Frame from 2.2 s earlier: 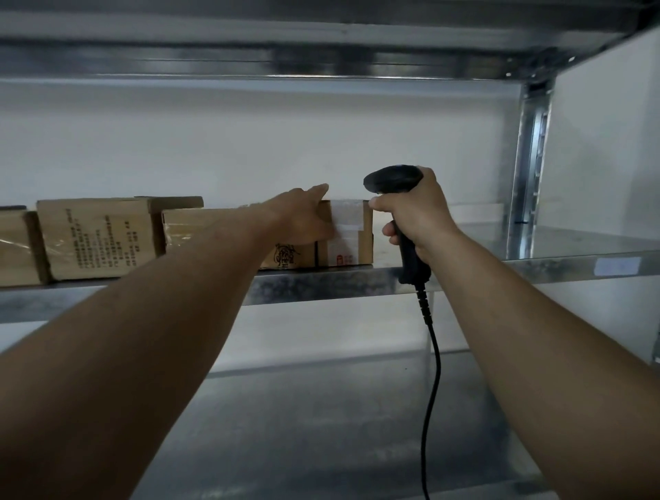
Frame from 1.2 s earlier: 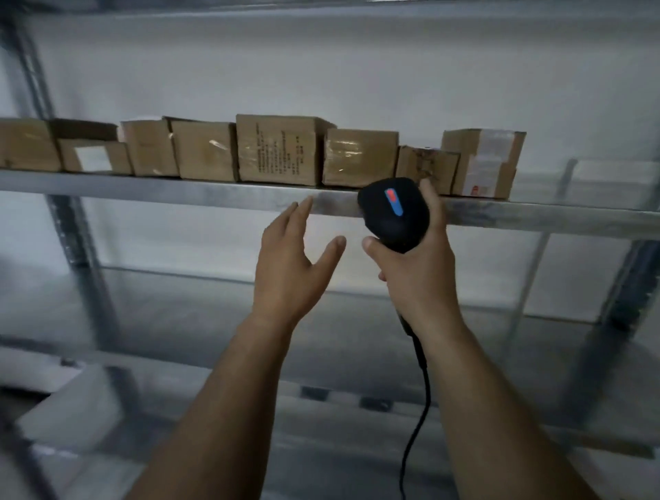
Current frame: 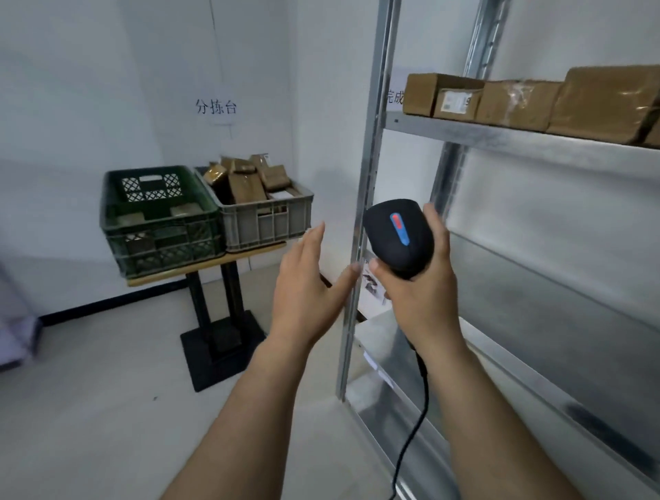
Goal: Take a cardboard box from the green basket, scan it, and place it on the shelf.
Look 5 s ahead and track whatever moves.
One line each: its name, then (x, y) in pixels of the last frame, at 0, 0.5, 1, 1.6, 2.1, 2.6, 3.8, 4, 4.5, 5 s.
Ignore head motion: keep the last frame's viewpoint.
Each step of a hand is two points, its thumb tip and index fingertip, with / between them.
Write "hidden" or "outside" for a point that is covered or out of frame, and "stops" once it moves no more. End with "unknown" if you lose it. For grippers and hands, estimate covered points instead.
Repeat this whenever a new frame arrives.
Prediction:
black corded barcode scanner: (398, 237) (304, 179) (225, 172) (178, 158) (186, 176) (190, 197) (184, 193) (182, 181) (172, 143) (172, 132)
wide cardboard box with white label: (187, 210) (187, 210) (187, 210) (187, 210) (187, 210) (183, 209) (177, 206) (172, 194) (157, 150) (154, 130)
left hand: (358, 260)/(321, 213) (286, 196)/(258, 166) (214, 191)/(186, 169) (150, 174)/(131, 159) (170, 188)/(156, 179) (178, 208)/(167, 200) (169, 212)/(172, 208) (169, 201)/(162, 194) (163, 171)/(149, 155) (155, 153)/(143, 136)
right hand: (367, 263)/(420, 203) (287, 199)/(316, 159) (213, 188)/(235, 155) (169, 170)/(187, 146) (179, 183)/(193, 169) (181, 203)/(198, 193) (176, 197)/(188, 190) (173, 186)/(185, 178) (164, 151)/(178, 136) (164, 141)/(179, 121)

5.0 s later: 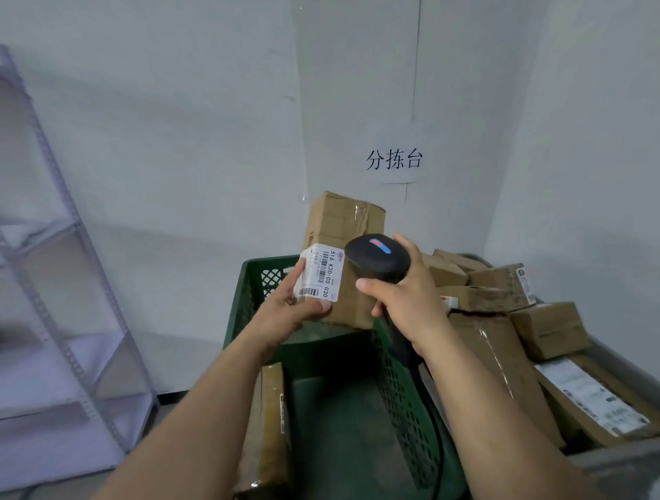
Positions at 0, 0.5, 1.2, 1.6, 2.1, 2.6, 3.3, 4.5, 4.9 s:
black corded barcode scanner: (377, 257) (372, 287) (371, 291) (388, 270) (409, 270) (571, 360) hidden hidden hidden
wide cardboard box with white label: (342, 260) (325, 254) (326, 265) (330, 245) (360, 246) (473, 312) hidden hidden hidden
left hand: (333, 306)/(311, 256) (297, 274)/(297, 234) (294, 280)/(296, 246) (307, 265)/(293, 235) (333, 260)/(333, 236) (473, 372)/(442, 286) unknown
right hand: (359, 283)/(393, 229) (353, 322)/(376, 248) (350, 326)/(374, 253) (367, 299)/(406, 235) (377, 296)/(439, 234) (508, 382)/(618, 313) unknown

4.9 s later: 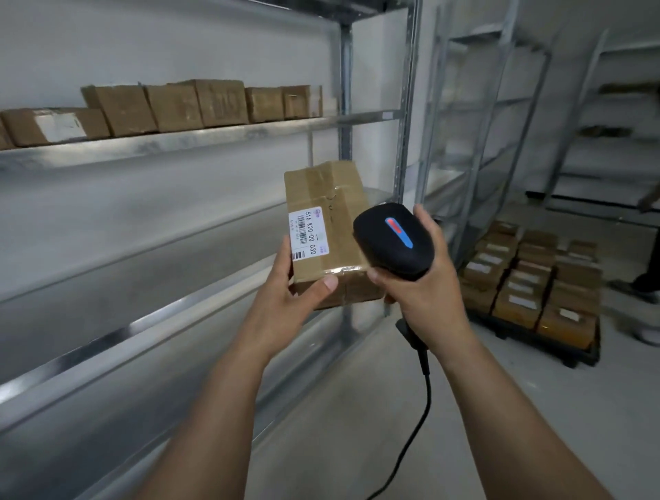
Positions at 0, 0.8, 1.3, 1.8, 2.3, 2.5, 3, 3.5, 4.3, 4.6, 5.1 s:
black corded barcode scanner: (394, 240) (418, 149) (422, 112) (405, 86) (374, 82) (367, 81) (346, 82) (351, 75) (356, 115) (350, 143) (325, 173)
wide cardboard box with white label: (331, 233) (379, 150) (391, 117) (383, 100) (356, 101) (349, 101) (333, 103) (333, 102) (333, 102) (333, 102) hidden
left hand: (333, 273)/(304, 222) (379, 168)/(359, 136) (394, 126)/(382, 103) (387, 98)/(374, 91) (357, 94)/(340, 91) (349, 96)/(330, 87) (328, 93)/(322, 92) (331, 89)/(323, 83) (350, 128)/(336, 116) (347, 158)/(332, 150) (329, 193)/(305, 193)
right hand: (365, 274)/(414, 205) (399, 166)/(426, 130) (410, 127)/(427, 100) (398, 95)/(405, 78) (368, 91)/(366, 83) (360, 89)/(360, 83) (341, 91)/(341, 86) (347, 84)/(351, 67) (356, 126)/(355, 101) (355, 155)/(344, 128) (333, 188)/(314, 156)

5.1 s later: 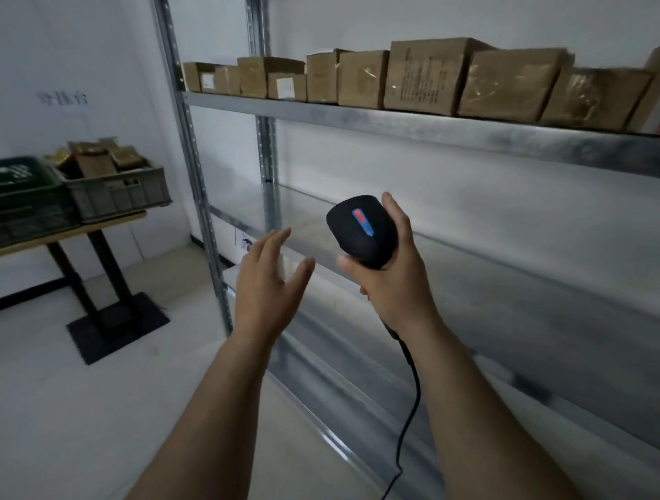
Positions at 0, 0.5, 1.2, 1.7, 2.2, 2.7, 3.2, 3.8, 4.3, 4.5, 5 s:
black corded barcode scanner: (362, 230) (132, 198) (73, 162) (66, 149) (11, 134) outside outside outside (3, 194) outside outside
left hand: (313, 257)/(290, 227) (98, 224)/(71, 193) (58, 182)/(30, 159) (48, 169)/(20, 153) outside outside outside outside outside outside outside
right hand: (337, 259)/(382, 192) (110, 225)/(142, 169) (59, 181)/(80, 140) (56, 165)/(71, 133) (4, 147)/(16, 121) outside outside/(1, 172) outside outside/(8, 190) outside/(3, 182) outside

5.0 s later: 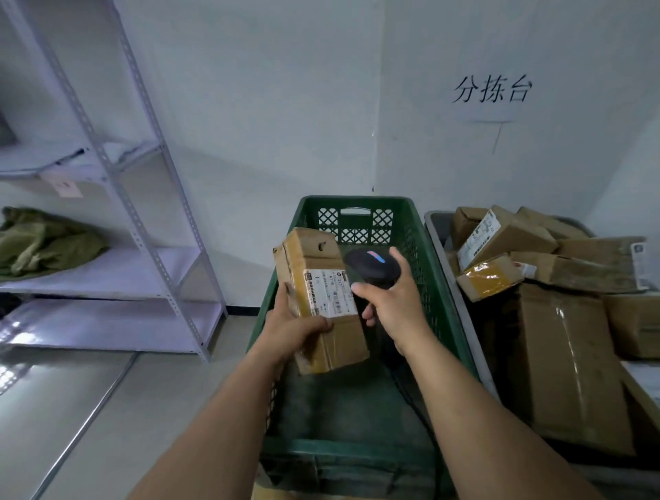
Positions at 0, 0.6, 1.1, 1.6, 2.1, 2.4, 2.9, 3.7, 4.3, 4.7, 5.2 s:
black corded barcode scanner: (372, 267) (390, 239) (399, 251) (392, 256) (399, 257) (411, 247) (428, 229) outside hidden hidden hidden
narrow cardboard box with yellow tape: (321, 300) (339, 252) (336, 207) (339, 209) (336, 211) (339, 202) (364, 210) (646, 469) hidden hidden hidden
left hand: (337, 322)/(300, 278) (349, 298)/(314, 232) (324, 238)/(310, 198) (321, 217)/(324, 187) (312, 216)/(322, 187) (319, 208)/(321, 183) (349, 215)/(364, 204) outside/(572, 373) unknown
right hand: (353, 287)/(386, 245) (367, 266)/(404, 209) (375, 283)/(414, 212) (370, 294)/(397, 212) (376, 293)/(407, 217) (385, 278)/(428, 204) (387, 261)/(455, 192) outside unknown

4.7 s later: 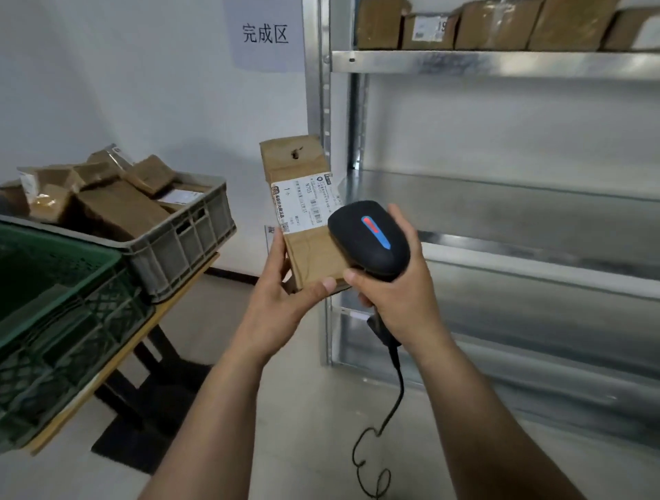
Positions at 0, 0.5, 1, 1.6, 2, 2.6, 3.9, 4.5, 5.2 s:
black corded barcode scanner: (369, 239) outside hidden hidden hidden hidden outside outside outside
narrow cardboard box with yellow tape: (308, 213) (567, 234) outside hidden hidden outside outside outside hidden
left hand: (337, 283)/(300, 219) (611, 341)/(552, 238) outside unknown
right hand: (342, 275)/(386, 207) (606, 333)/outside unknown

